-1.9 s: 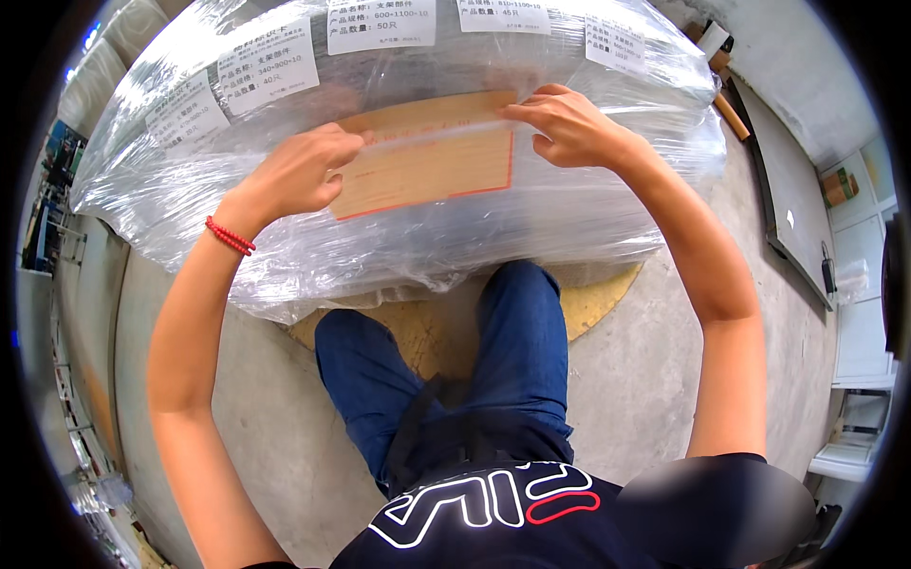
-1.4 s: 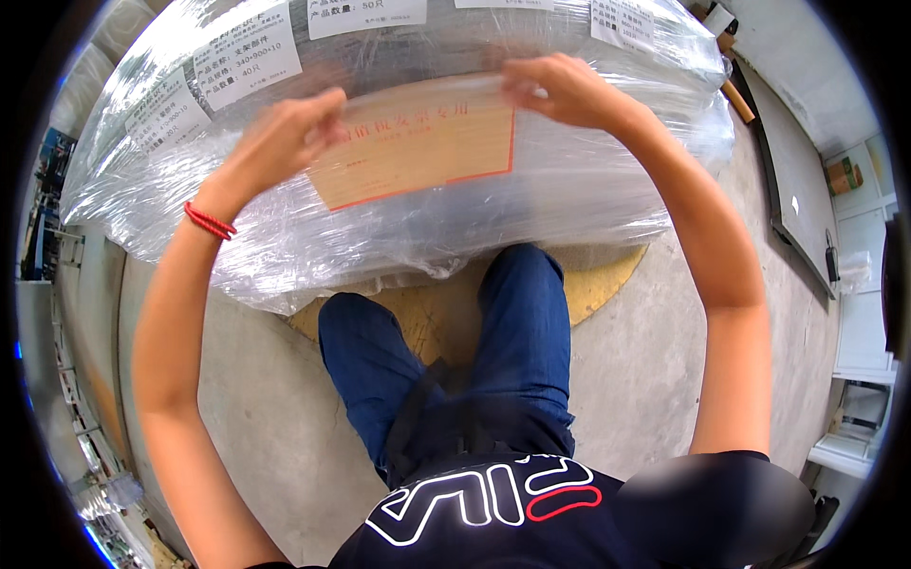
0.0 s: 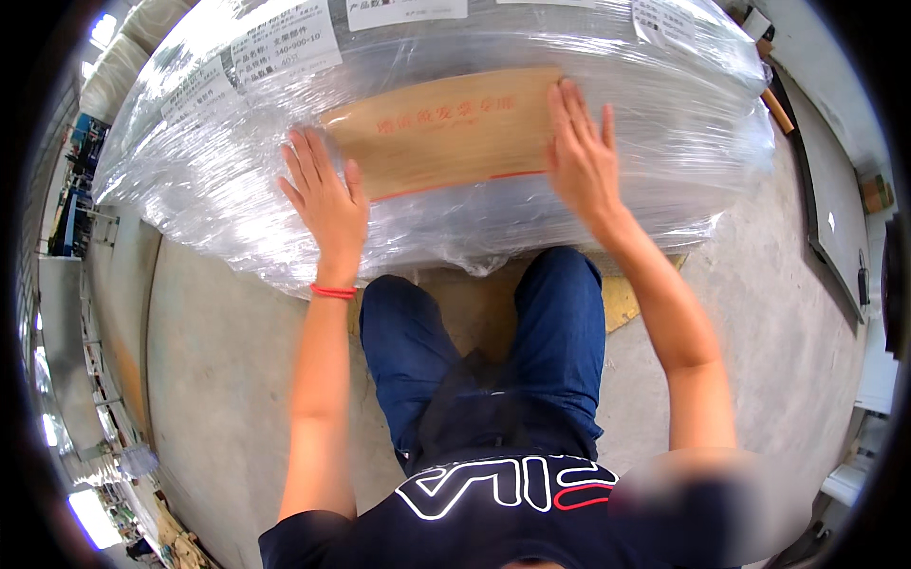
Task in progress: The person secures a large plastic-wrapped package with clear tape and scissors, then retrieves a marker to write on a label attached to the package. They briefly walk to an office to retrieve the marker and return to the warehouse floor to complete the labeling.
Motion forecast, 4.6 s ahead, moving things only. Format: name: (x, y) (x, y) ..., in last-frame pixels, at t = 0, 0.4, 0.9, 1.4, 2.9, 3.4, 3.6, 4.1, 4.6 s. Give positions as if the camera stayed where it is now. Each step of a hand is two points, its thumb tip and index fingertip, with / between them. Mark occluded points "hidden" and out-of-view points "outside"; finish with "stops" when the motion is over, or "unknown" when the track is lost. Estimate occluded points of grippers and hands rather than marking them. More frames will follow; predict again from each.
left hand: (357, 163)/(322, 128) (407, 144)/(392, 101) (405, 213)/(398, 165) (406, 179)/(414, 128) (399, 153)/(412, 123) (415, 128)/(448, 75) (411, 124)/(445, 77) (339, 138)/(344, 96) (328, 153)/(321, 130)
right hand: (547, 140)/(543, 93) (506, 140)/(493, 95) (553, 194)/(546, 171) (545, 87)/(529, 53) (520, 127)/(514, 127) (508, 112)/(475, 71) (508, 110)/(477, 72) (568, 92)/(553, 61) (570, 103)/(563, 95)

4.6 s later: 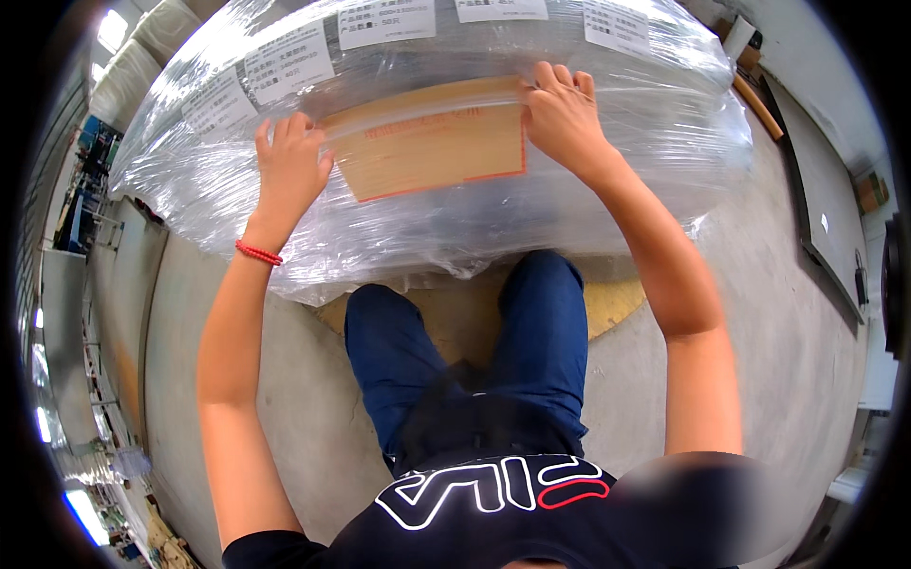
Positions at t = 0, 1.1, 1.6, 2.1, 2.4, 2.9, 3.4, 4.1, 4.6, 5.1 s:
left hand: (326, 152)/(321, 132) (334, 155)/(360, 106) (389, 122)/(432, 83) (360, 134)/(361, 106) (364, 150)/(358, 125) (370, 145)/(361, 132) (372, 148)/(366, 132) (404, 168)/(413, 119) (298, 459)/(228, 353) (274, 477)/(207, 433)
right hand: (537, 107)/(532, 101) (533, 109)/(498, 80) (497, 102)/(442, 84) (543, 96)/(536, 88) (545, 120)/(538, 94) (542, 115)/(532, 104) (540, 109)/(533, 107) (475, 152)/(469, 108) (599, 449)/(567, 409) outside

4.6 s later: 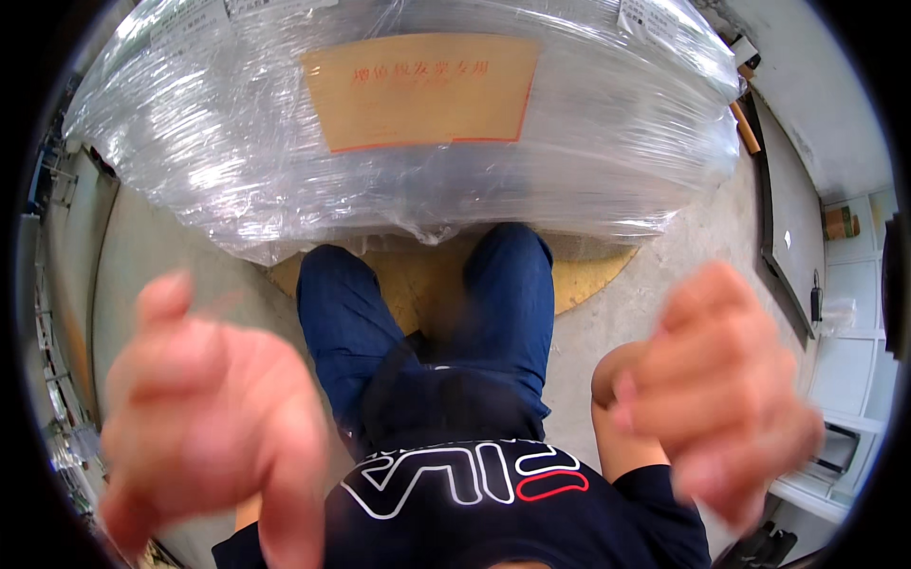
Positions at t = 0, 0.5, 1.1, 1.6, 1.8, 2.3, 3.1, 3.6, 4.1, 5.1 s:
left hand: (304, 503)/(189, 380) (271, 523)/(178, 493) (386, 163)/(384, 135) (392, 169)/(391, 141) (388, 182)/(393, 151) (379, 276)/(380, 265) (345, 61)/(365, 16) (345, 91)/(358, 45) outside unknown
right hand: (700, 458)/(677, 423) outside (431, 183)/(428, 175) (430, 185)/(431, 183) (421, 168)/(419, 163) (453, 267)/(445, 250) (472, 74)/(465, 28) (472, 93)/(452, 38) (559, 536)/(517, 504) unknown

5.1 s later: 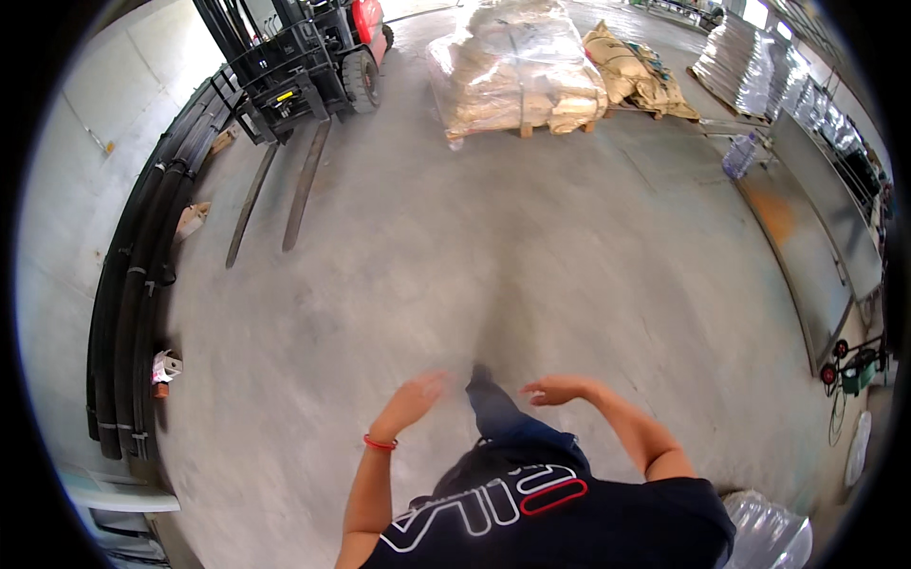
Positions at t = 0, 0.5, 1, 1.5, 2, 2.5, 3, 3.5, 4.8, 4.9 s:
left hand: (441, 390)/(443, 376) (353, 384)/(352, 385) (366, 72)/(367, 68) (346, 113)/(347, 120) (397, 18)/(399, 17) (378, 34)/(379, 36) (404, 2)/(404, 2) (402, 1)/(403, 2) (377, 9)/(377, 10) (376, 8)/(375, 10)
right hand: (529, 403)/(518, 392) (371, 187)/(362, 189) (445, 116)/(444, 119) (401, 42)/(398, 43) (431, 28)/(431, 29) (418, 3)/(418, 4) (444, 33)/(444, 35) (442, 8)/(442, 9) outside outside

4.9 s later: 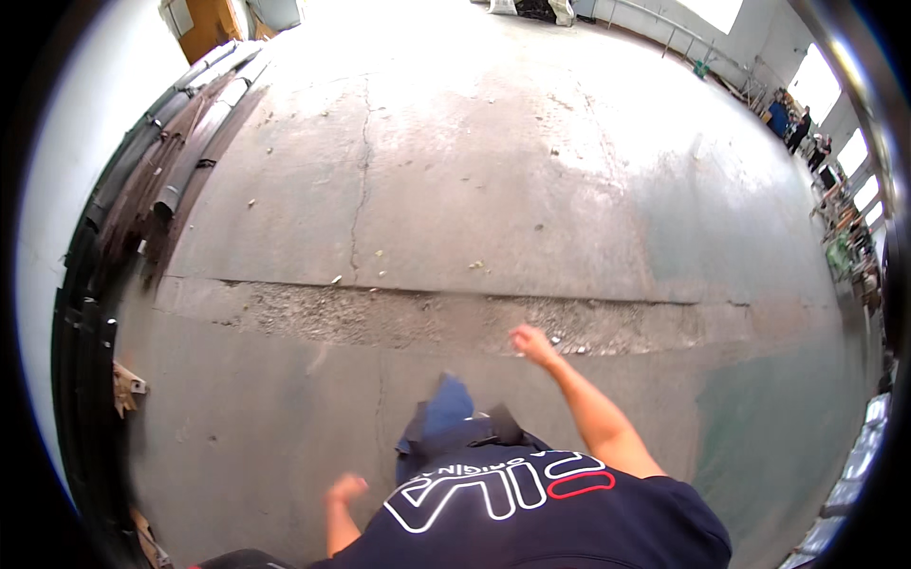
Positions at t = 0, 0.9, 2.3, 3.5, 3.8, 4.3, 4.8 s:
left hand: (363, 485)/(362, 485) (336, 191)/(334, 198) (369, 1)/outside outside outside outside outside
right hand: (516, 339)/(510, 334) (436, 78)/(434, 81) outside/(382, 0) outside outside outside outside

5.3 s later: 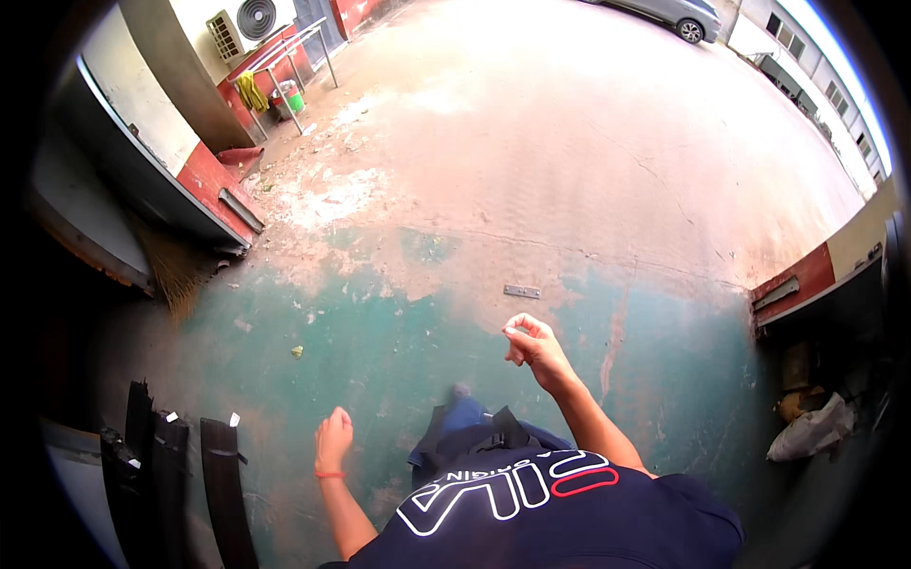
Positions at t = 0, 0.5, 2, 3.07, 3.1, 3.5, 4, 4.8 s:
gray striped mesh door curtain panel: (306, 28) (306, 28) (306, 28) (306, 28) (306, 28) (306, 28) (280, 7) hidden
gray striped mesh door curtain panel: (326, 20) (326, 20) (326, 20) (326, 20) (326, 20) (326, 20) outside hidden
left hand: (345, 425)/(347, 422) (435, 155)/(436, 155) (355, 56)/(356, 58) (337, 15)/(337, 16) (335, 13)/(335, 14) (315, 2)/(312, 2) (288, 9)/(284, 10) (280, 10)/(281, 9)
right hand: (511, 329)/(513, 331) (522, 122)/(522, 136) (392, 12)/(392, 14) outside outside outside outside outside

